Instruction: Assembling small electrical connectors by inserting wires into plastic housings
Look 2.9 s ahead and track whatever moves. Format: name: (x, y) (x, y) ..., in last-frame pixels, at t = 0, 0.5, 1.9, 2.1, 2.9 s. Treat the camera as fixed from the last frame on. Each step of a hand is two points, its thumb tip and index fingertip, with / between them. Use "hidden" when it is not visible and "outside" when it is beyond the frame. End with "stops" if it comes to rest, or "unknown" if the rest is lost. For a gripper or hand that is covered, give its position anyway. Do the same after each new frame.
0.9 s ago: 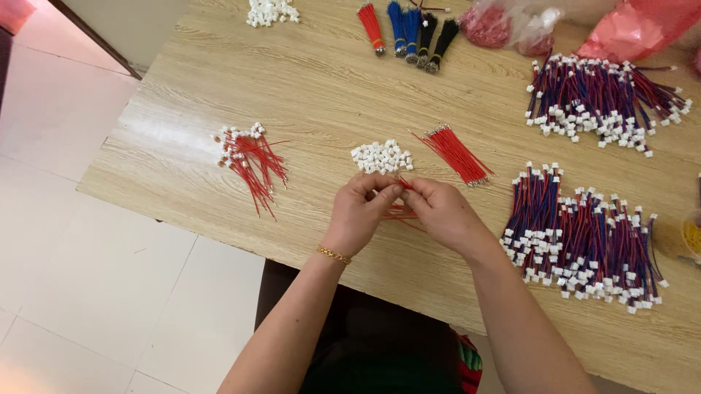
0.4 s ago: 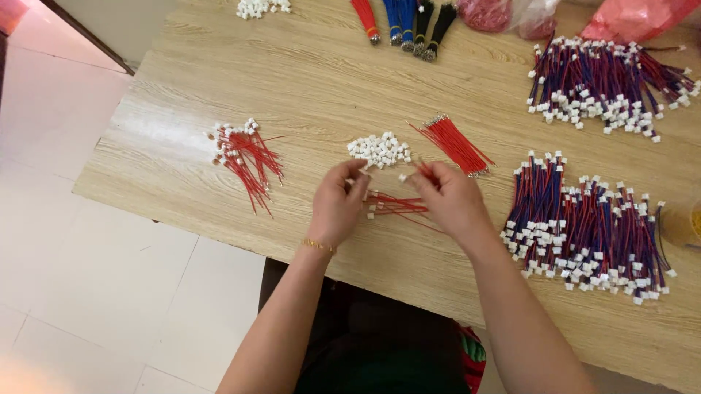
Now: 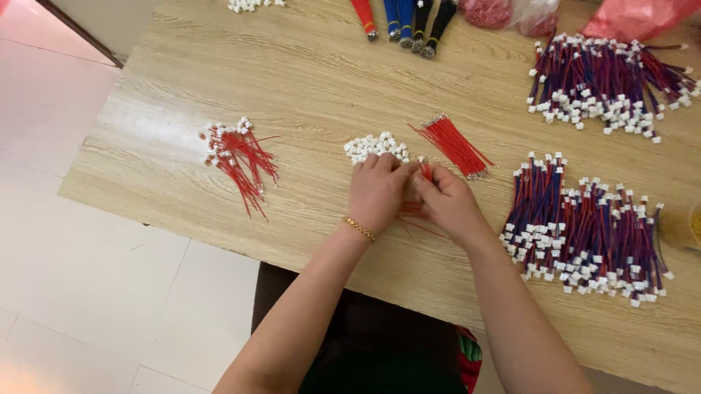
small bunch of red wires: (426, 172) hidden (411, 161) (409, 164) (416, 182)
left hand: (411, 180)/(415, 169) (424, 179)/(419, 179) (409, 158)/(403, 156) (399, 164)/(398, 156) (370, 197)/(368, 181)
right hand: (415, 178)/(412, 180) (461, 176)/(456, 174) unknown

